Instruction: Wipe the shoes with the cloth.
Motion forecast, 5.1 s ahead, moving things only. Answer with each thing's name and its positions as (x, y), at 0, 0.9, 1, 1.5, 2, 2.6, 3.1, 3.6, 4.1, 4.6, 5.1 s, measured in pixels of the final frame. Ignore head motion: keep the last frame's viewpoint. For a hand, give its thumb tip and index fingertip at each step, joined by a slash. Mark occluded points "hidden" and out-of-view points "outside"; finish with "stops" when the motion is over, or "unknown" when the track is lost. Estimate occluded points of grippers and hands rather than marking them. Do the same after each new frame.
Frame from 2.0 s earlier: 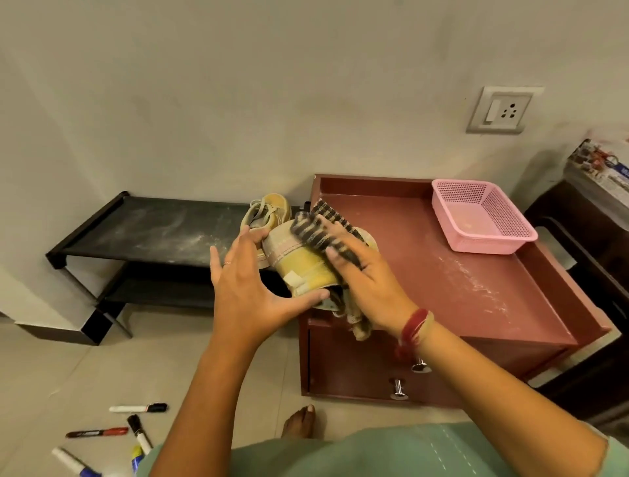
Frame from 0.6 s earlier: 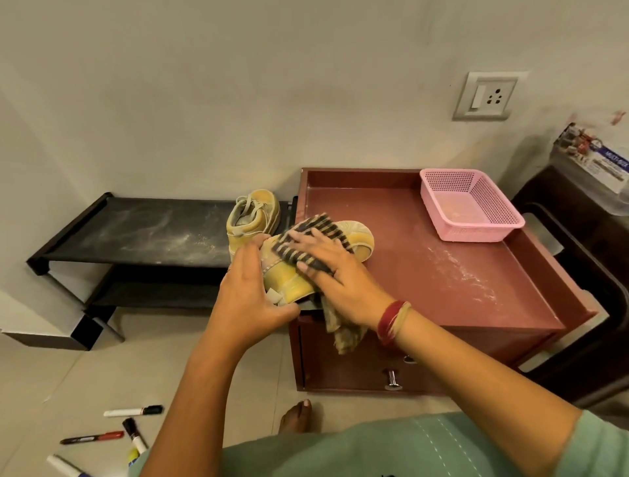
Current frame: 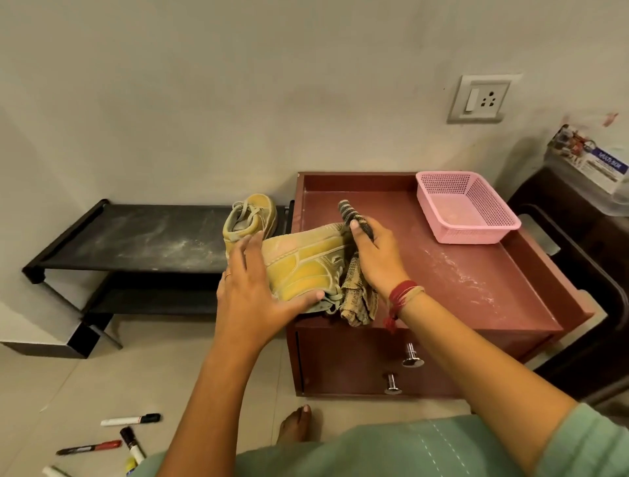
striped cloth: (358, 266) (342, 251) (328, 253) (345, 254) (356, 258) (363, 265) (357, 261) (377, 269) (368, 274) (361, 255) (368, 269)
left hand: (325, 289)/(263, 231) (327, 296)/(278, 234) (326, 294)/(276, 234) (325, 294)/(275, 233) (325, 296)/(292, 237) stops
right hand: (351, 220)/(341, 219) (328, 251)/(321, 223) (319, 265)/(306, 234) (333, 258)/(321, 232) (345, 242)/(338, 222) (356, 240)/(352, 218) (347, 246)/(339, 222) (384, 231)/(376, 228) (364, 244)/(363, 225) (348, 248)/(346, 224) (364, 234)/(363, 219)

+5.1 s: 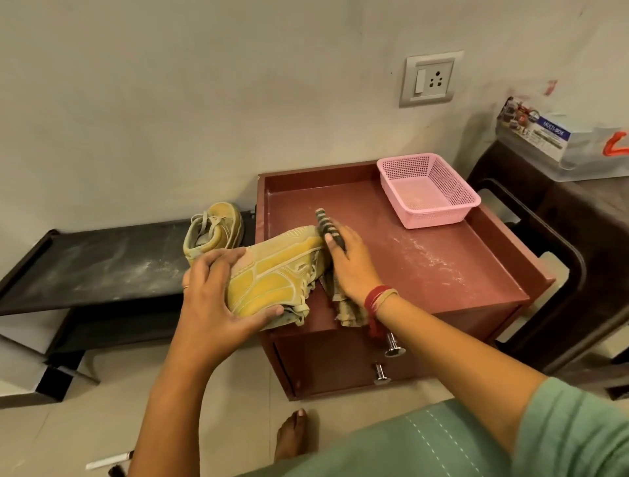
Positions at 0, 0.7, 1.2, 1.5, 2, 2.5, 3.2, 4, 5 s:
yellow sneaker: (276, 270) (279, 271) (269, 275) (259, 284) (276, 265) (261, 282) (271, 263) (275, 264) (325, 224)
striped cloth: (336, 268) (335, 266) (319, 245) (264, 253) (333, 254) (270, 251) (328, 260) (317, 246) (368, 244)
left hand: (284, 310)/(249, 247) (281, 315)/(252, 250) (283, 320)/(211, 236) (290, 302)/(217, 234) (299, 310)/(222, 226) (289, 299)/(216, 225) (288, 301)/(218, 240) (300, 298)/(228, 235) (313, 254)/(363, 167)
right hand: (327, 233)/(325, 217) (324, 239)/(323, 219) (316, 224)/(309, 206) (244, 260)/(231, 223) (323, 235)/(326, 217) (242, 265)/(225, 225) (321, 238)/(329, 219) (301, 241)/(303, 216) (378, 194)/(358, 190)

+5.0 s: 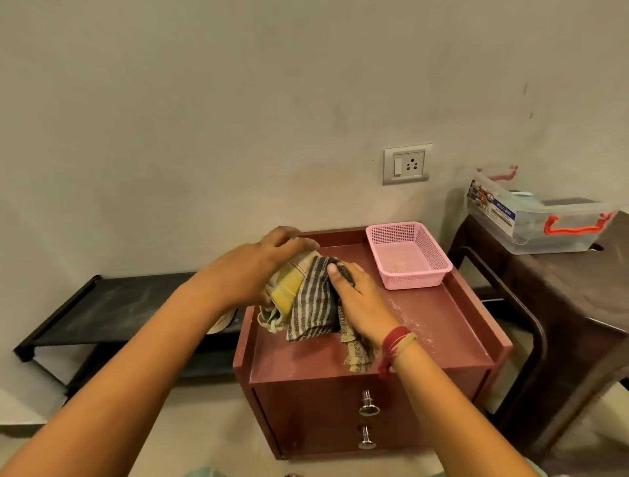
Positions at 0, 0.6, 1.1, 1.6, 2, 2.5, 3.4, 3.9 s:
yellow sneaker: (287, 285) (284, 257) (290, 291) (285, 296) (273, 303) (251, 303) (258, 310) (252, 316)
striped cloth: (322, 303) (302, 311) (364, 263) (306, 287) (291, 298) (265, 302) (276, 310) (288, 311)
left hand: (277, 309)/(317, 243) (298, 235)/(271, 268) (300, 287)/(262, 254) (309, 300)/(278, 257) (295, 311)/(262, 269) (266, 316)/(239, 276) (268, 327)/(233, 280) (264, 330)/(227, 286)
right hand: (328, 263)/(318, 259) (311, 277)/(304, 268) (357, 241)/(349, 222) (306, 292)/(293, 279) (294, 295)/(282, 280) (263, 304)/(253, 287) (266, 311)/(259, 298) (279, 316)/(275, 294)

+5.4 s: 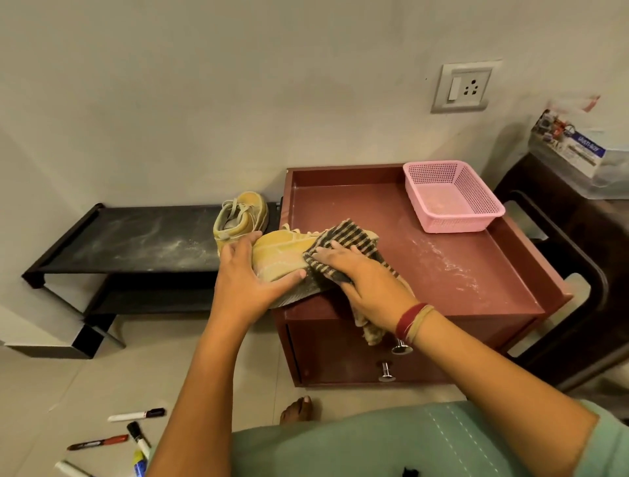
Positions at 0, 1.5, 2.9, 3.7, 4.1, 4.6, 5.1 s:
yellow sneaker: (297, 257) (302, 254) (310, 253) (307, 255) (293, 259) (302, 256) (313, 253)
striped cloth: (347, 254) (370, 262) (382, 265) (297, 254) (343, 249) (314, 253) (371, 244)
left hand: (304, 273)/(261, 229) (300, 275)/(262, 223) (309, 262)/(268, 222) (290, 293)/(258, 226) (292, 293)/(260, 229) (293, 288)/(263, 226) (318, 271)/(270, 218)
right hand: (340, 272)/(314, 246) (368, 247)/(355, 227) (373, 244)/(367, 227) (288, 269)/(265, 238) (345, 265)/(325, 232) (319, 279)/(291, 244) (368, 249)/(354, 222)

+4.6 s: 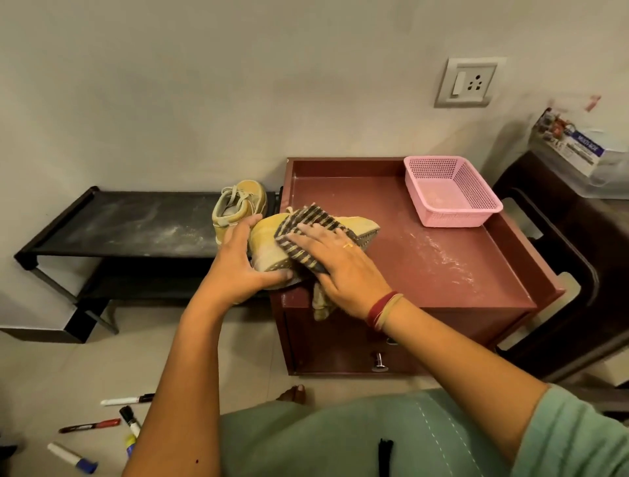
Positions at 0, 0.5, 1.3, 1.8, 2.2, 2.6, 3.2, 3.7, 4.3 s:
yellow sneaker: (303, 244) (315, 241) (297, 228) (303, 230) (292, 229) (296, 230) (292, 228) (288, 237) (303, 237)
striped cloth: (314, 241) (371, 235) (355, 227) (374, 230) (358, 223) (368, 245) (367, 237) (308, 243) (371, 250)
left hand: (293, 275)/(264, 213) (318, 259)/(271, 205) (285, 267)/(248, 201) (290, 272)/(253, 201) (285, 270)/(250, 202) (285, 267)/(254, 201) (280, 267)/(251, 203) (286, 273)/(263, 208) (285, 276)/(264, 209)
right hand: (319, 267)/(292, 231) (368, 239)/(355, 212) (363, 252)/(341, 215) (375, 222)/(369, 199) (356, 242)/(342, 216) (366, 225)/(360, 209) (368, 219)/(365, 208) (298, 261)/(275, 229) (370, 225)/(364, 217)

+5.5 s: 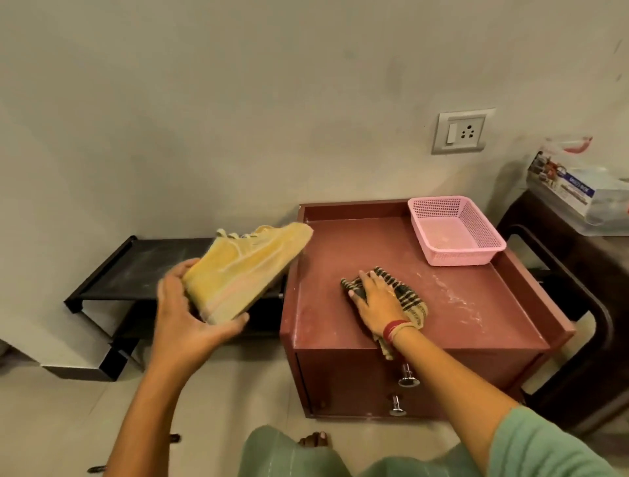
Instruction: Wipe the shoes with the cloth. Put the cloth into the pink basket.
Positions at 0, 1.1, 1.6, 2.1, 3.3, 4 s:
yellow sneaker: (246, 268) (221, 260) (225, 256) stops
striped cloth: (387, 300) (369, 290) (371, 278) (429, 298) (409, 273) (452, 212)
left hand: (247, 320)/(204, 260) (223, 303)/(211, 258) (245, 284)/(239, 254) (406, 302)/(383, 259) (399, 264)/(388, 243) (437, 211)/(432, 186)
right hand: (350, 289)/(360, 270) (344, 299)/(341, 277) (375, 273)/(368, 267) (431, 253)/(413, 253) (431, 247)/(411, 240) (464, 203)/(467, 180)

